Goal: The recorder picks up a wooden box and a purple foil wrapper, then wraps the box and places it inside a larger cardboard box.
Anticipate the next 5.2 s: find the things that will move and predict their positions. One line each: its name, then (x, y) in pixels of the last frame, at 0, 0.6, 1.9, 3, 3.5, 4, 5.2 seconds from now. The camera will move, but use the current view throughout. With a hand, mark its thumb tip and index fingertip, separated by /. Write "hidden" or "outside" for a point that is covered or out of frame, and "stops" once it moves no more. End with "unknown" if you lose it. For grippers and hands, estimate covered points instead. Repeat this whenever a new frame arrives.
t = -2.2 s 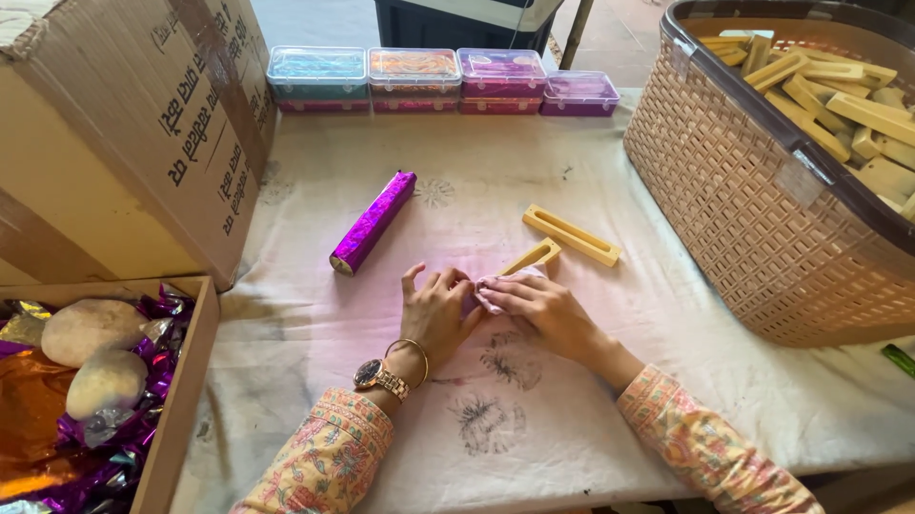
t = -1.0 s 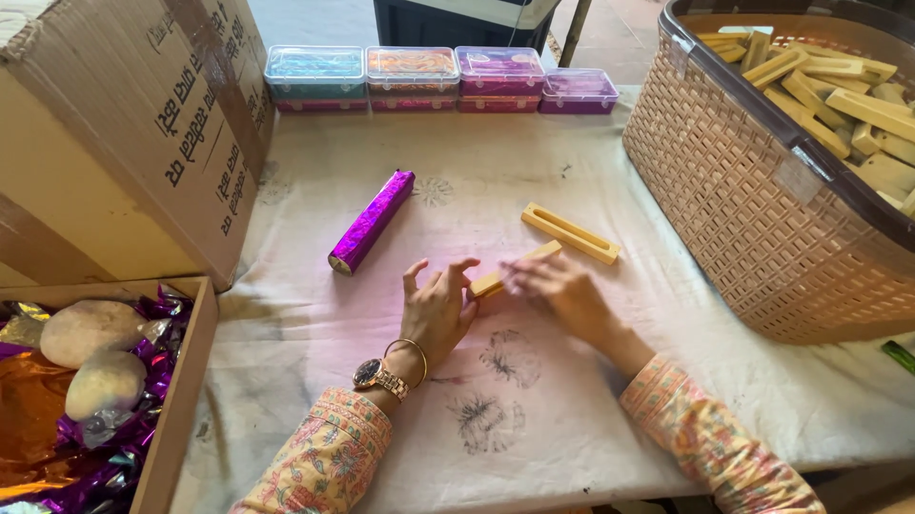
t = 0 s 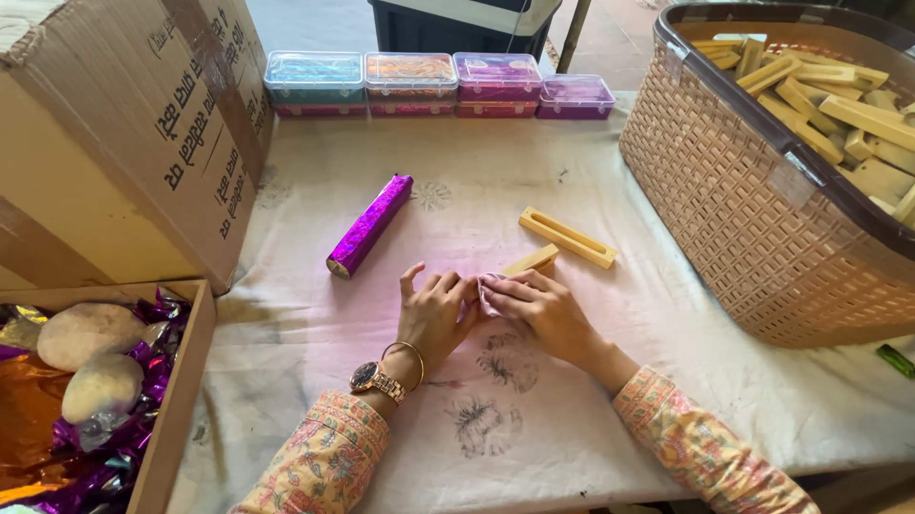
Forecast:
pale pink cloth: (488, 294) (498, 282) (513, 278) (515, 274) (503, 285) (491, 292) (529, 264)
right hand: (508, 299)/(494, 286) (516, 295)/(501, 271) (519, 292)/(506, 277) (521, 289)/(511, 274) (516, 300)/(505, 285) (510, 303)/(495, 287) (530, 279)/(518, 263)

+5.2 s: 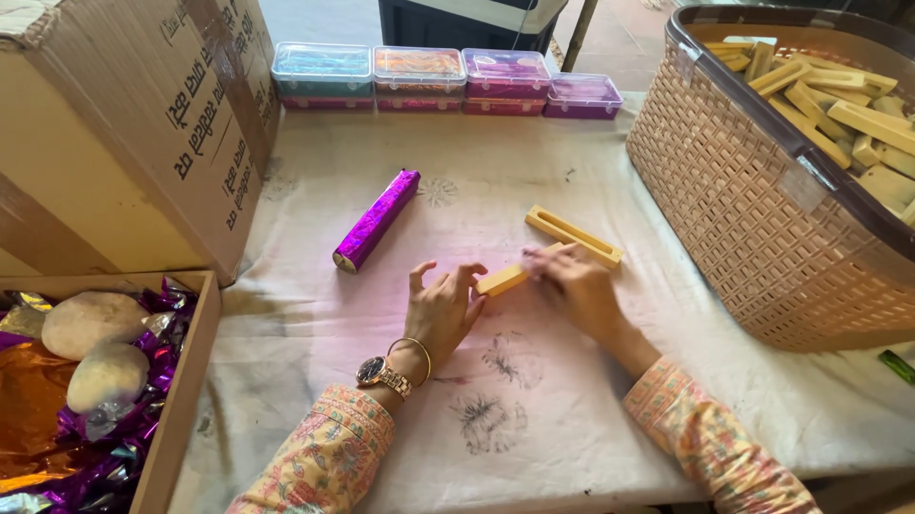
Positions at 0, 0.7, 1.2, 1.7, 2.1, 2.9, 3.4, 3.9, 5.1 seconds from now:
slotted wooden box half: (515, 274) (515, 272) (514, 274) (527, 263) (527, 264) (511, 268) (527, 262) (535, 265) (517, 275)
pale pink cloth: (535, 261) (552, 247) (533, 268) (509, 273) (499, 283) (535, 254) (496, 280) (488, 287) (663, 234)
right hand: (536, 276)/(524, 261) (556, 265)/(543, 253) (538, 281)/(523, 265) (519, 292)/(512, 280) (516, 297)/(506, 284) (538, 276)/(532, 261) (516, 295)/(502, 279) (512, 300)/(496, 282) (600, 237)/(595, 234)

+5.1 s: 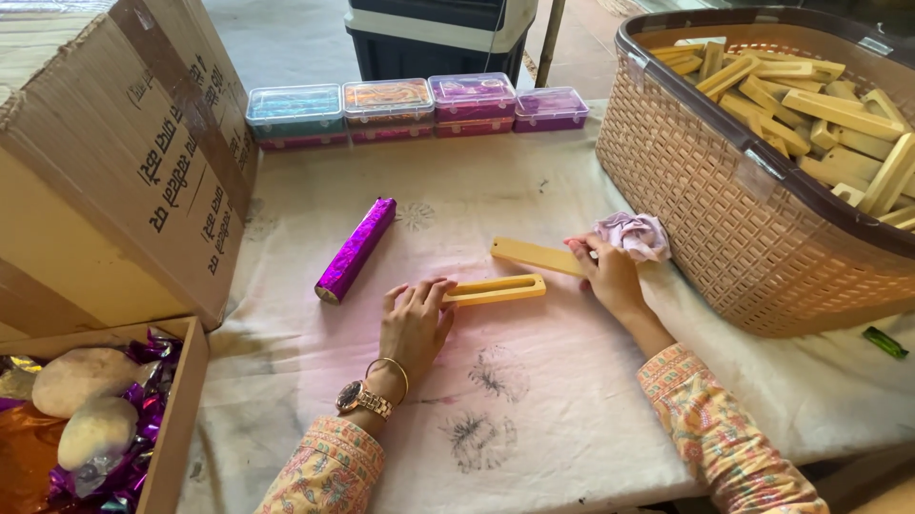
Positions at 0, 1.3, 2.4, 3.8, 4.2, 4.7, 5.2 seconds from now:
slotted wooden box half: (493, 290) (495, 296) (495, 297) (499, 294) (502, 293) (500, 307) (500, 307)
slotted wooden box half: (543, 257) (495, 282) (493, 283) (497, 280) (502, 280) (499, 290) (499, 290)
left hand: (452, 306)/(450, 284) (449, 307)/(440, 267) (446, 307)/(426, 270) (452, 304)/(428, 264) (458, 308)/(431, 265) (530, 398)/(535, 356) outside
right hand: (573, 245)/(569, 242) (544, 296)/(534, 260) (541, 297)/(532, 258) (546, 294)/(536, 258) (549, 293)/(539, 252) (551, 294)/(566, 241) (532, 310)/(544, 254)

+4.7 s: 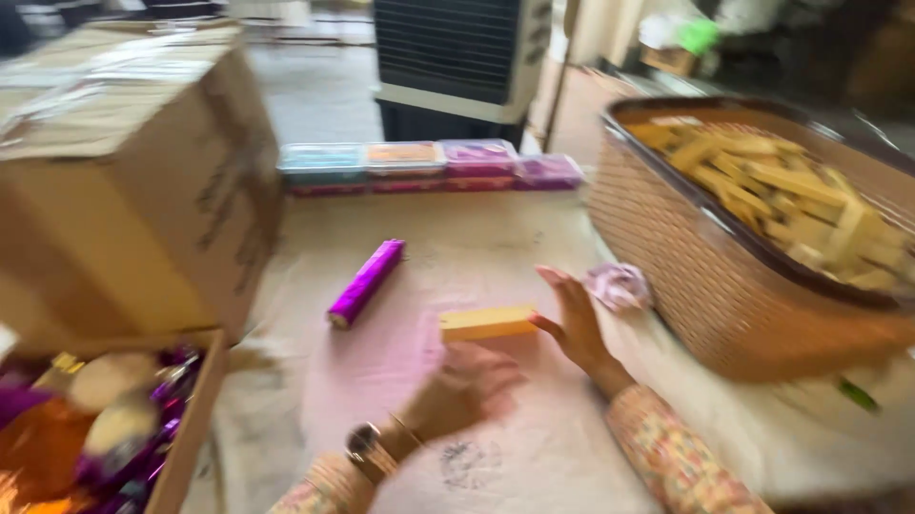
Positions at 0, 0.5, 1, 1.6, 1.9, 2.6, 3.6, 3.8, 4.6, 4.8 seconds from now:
purple and silver foil sheet: hidden hidden hidden hidden hidden (122, 455) (35, 451) (32, 447) (414, 323) (436, 309)
smaller pale oval stone: (122, 428) (122, 428) (122, 428) (122, 428) (111, 435) (114, 421) hidden hidden (76, 466) (76, 466)
left hand: (508, 412)/(512, 372) outside outside (35, 464)/(46, 446) (100, 429)/(103, 412) (124, 439)/(113, 411) (90, 460)/(90, 411) (92, 434)/(102, 388) (446, 259)/(439, 238) (461, 261)/(460, 251)
right hand: (527, 316)/(540, 269) (512, 333)/(522, 281) (513, 314)/(521, 279) (361, 354)/(347, 338) (101, 459)/(103, 439) (118, 470)/(130, 456) (133, 317)/(142, 316) (143, 306)/(150, 303) (454, 257)/(453, 258) (465, 257)/(464, 260)

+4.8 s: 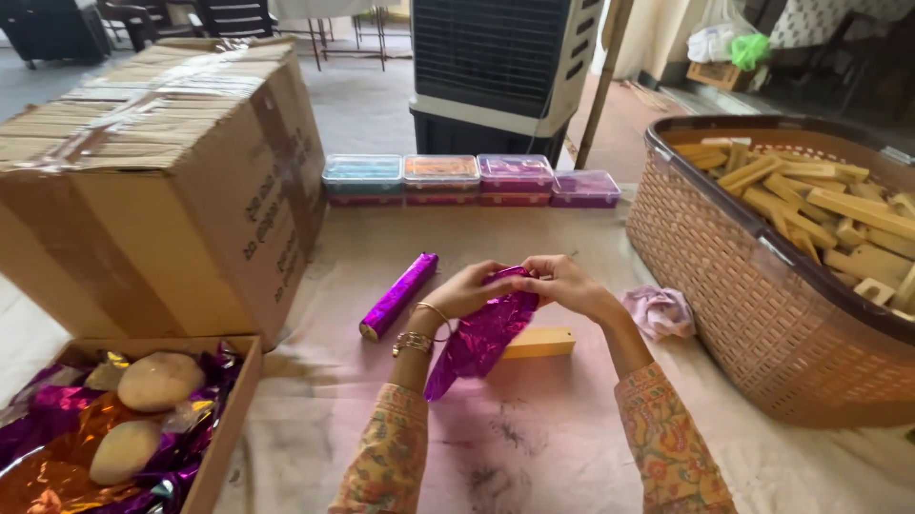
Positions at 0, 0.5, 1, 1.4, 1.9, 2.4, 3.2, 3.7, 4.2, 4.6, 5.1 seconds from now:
purple and silver foil sheet: (483, 331) (478, 325) (507, 315) (484, 280) (517, 296) (500, 304) (480, 335) (478, 305) (507, 315) (497, 310) (480, 310)
left hand: (513, 285)/(511, 275) (487, 298)/(479, 288) (483, 269)/(470, 270) (468, 249)/(450, 232) (486, 264)/(471, 235) (467, 266)/(450, 255) (469, 266)/(452, 260) (437, 242)/(429, 249) (517, 318)/(503, 297) (482, 312)/(474, 305) (468, 318)/(455, 302)
right hand: (517, 282)/(515, 284) (529, 278)/(527, 278) (542, 249)/(543, 245) (483, 297)/(486, 244) (535, 258)/(534, 259) (526, 268)/(527, 259) (524, 273)/(520, 269) (528, 268)/(536, 244) (542, 273)/(548, 253) (537, 312)/(542, 294) (544, 362)/(531, 331)

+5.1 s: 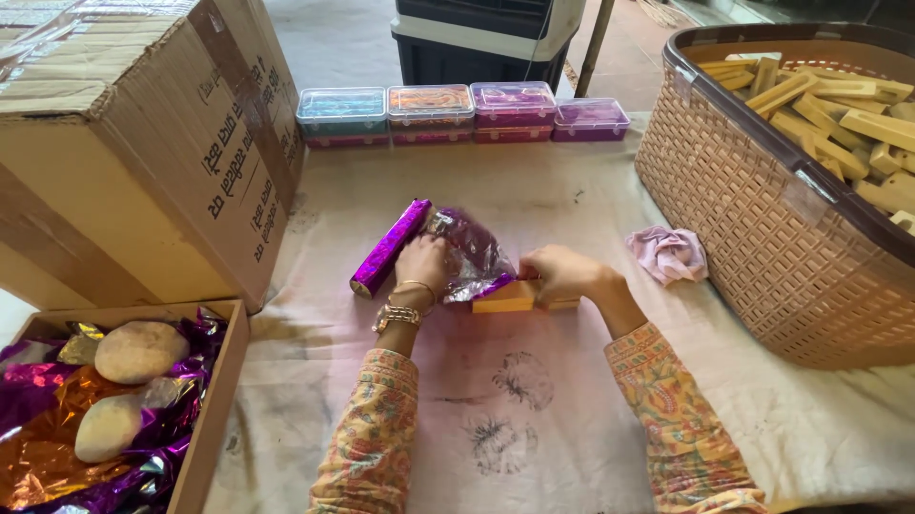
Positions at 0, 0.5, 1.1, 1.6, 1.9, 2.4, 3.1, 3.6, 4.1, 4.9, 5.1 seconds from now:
slotted wooden box half: (518, 306) (562, 265) (466, 297) (491, 304) (481, 298) (474, 304) (514, 297) (545, 291) (539, 288) (530, 288) (530, 290)
slotted wooden box half: (516, 291) (550, 246) (458, 262) (474, 281) (461, 273) (458, 281) (603, 284) (593, 266) (570, 261) (560, 253) (562, 252)
purple and silver foil sheet: (472, 257) (471, 275) (474, 260) (480, 264) (479, 254) (480, 249) (481, 265) (507, 243) stops
left hand: (459, 265)/(445, 249) (475, 299)/(465, 275) (455, 277)/(460, 254) (453, 293)/(463, 255) (474, 268)/(460, 229) (486, 257)/(438, 201) (520, 310)/(507, 295) (500, 301)/(492, 277) (498, 298)/(494, 272) (491, 288)/(492, 268) (489, 291)/(493, 275)
right hand: (540, 311)/(527, 278) (589, 280)/(580, 253) (495, 310)/(473, 277) (524, 304)/(506, 277) (515, 299)/(501, 273) (509, 307)/(496, 277) (516, 297)/(491, 270) (514, 266)/(514, 232) (547, 235)/(540, 218) (551, 236)/(553, 235) (536, 231)/(551, 236)

